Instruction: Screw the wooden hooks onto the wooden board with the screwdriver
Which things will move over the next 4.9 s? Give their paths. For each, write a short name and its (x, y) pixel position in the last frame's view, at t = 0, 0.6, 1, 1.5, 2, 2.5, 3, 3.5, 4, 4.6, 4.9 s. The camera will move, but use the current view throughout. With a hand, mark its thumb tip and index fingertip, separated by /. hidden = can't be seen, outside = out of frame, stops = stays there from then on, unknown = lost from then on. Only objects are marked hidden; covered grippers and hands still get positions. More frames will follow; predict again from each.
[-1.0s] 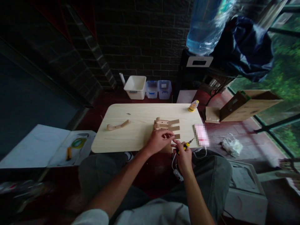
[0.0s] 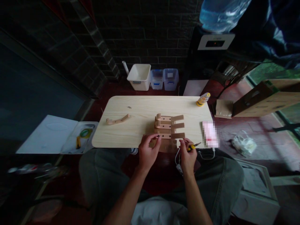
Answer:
yellow and black screwdriver: (192, 147) (186, 142) (186, 143) (187, 143) (187, 142) (187, 142) (188, 143) (192, 144) (190, 140) (187, 140) (186, 140)
left hand: (159, 138)/(158, 135) (168, 135)/(170, 134) (171, 133)/(172, 133) (171, 133)/(172, 133) (169, 135)/(171, 135) (171, 136)/(172, 136) (171, 136)/(173, 136) (171, 137)/(172, 137) (170, 135)/(171, 135) stops
right hand: (182, 141)/(186, 148) (178, 137)/(180, 145) (178, 136)/(181, 145) (178, 138)/(182, 146) (179, 138)/(182, 146) (179, 138)/(182, 145) (179, 139)/(183, 146) (184, 139)/(184, 144) (181, 137)/(185, 143) (177, 136)/(179, 140) (176, 136)/(177, 138)

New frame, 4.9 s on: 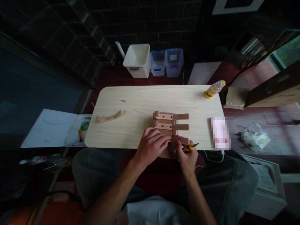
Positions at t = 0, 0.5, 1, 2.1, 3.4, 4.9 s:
right hand: (178, 142)/(180, 143) (178, 142)/(180, 148) (179, 143)/(182, 150) (179, 144)/(183, 152) (179, 144)/(183, 152) (180, 144)/(179, 144)

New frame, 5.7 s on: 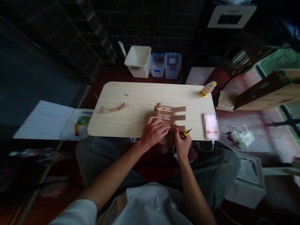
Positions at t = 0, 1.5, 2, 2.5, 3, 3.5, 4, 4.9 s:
yellow and black screwdriver: (185, 134) (185, 133) (185, 134) (186, 133) (186, 134) (186, 134) (187, 136) (193, 154)
left hand: (168, 129)/(170, 129) (168, 128)/(172, 127) (169, 128)/(171, 128) (169, 129)/(171, 129) (169, 128)/(171, 129) (170, 128)/(171, 129) (169, 129)/(171, 128) (163, 143)/(161, 139)
right hand: (177, 129)/(177, 134) (177, 128)/(176, 132) (177, 128)/(176, 132) (177, 128)/(176, 132) (177, 129)/(176, 133) (177, 129)/(176, 133) (178, 131)/(181, 139) (192, 155)/(185, 153)

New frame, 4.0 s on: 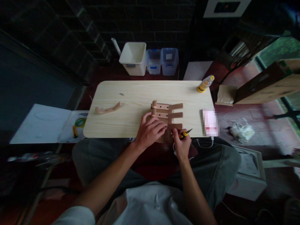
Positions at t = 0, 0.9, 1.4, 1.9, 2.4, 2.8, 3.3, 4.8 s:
yellow and black screwdriver: (185, 134) (191, 152) (182, 154) (183, 154) (183, 140) (179, 131) (174, 127) hidden
left hand: (165, 128)/(168, 126) (159, 142)/(156, 138) (164, 137)/(162, 128) (166, 132)/(166, 128) (165, 131)/(165, 128) stops
right hand: (175, 130)/(179, 137) (189, 154)/(183, 152) (179, 160)/(178, 151) (185, 162)/(182, 150) (185, 145)/(186, 138) (175, 131)/(177, 128) (168, 130)/(170, 127) (165, 129)/(163, 126)

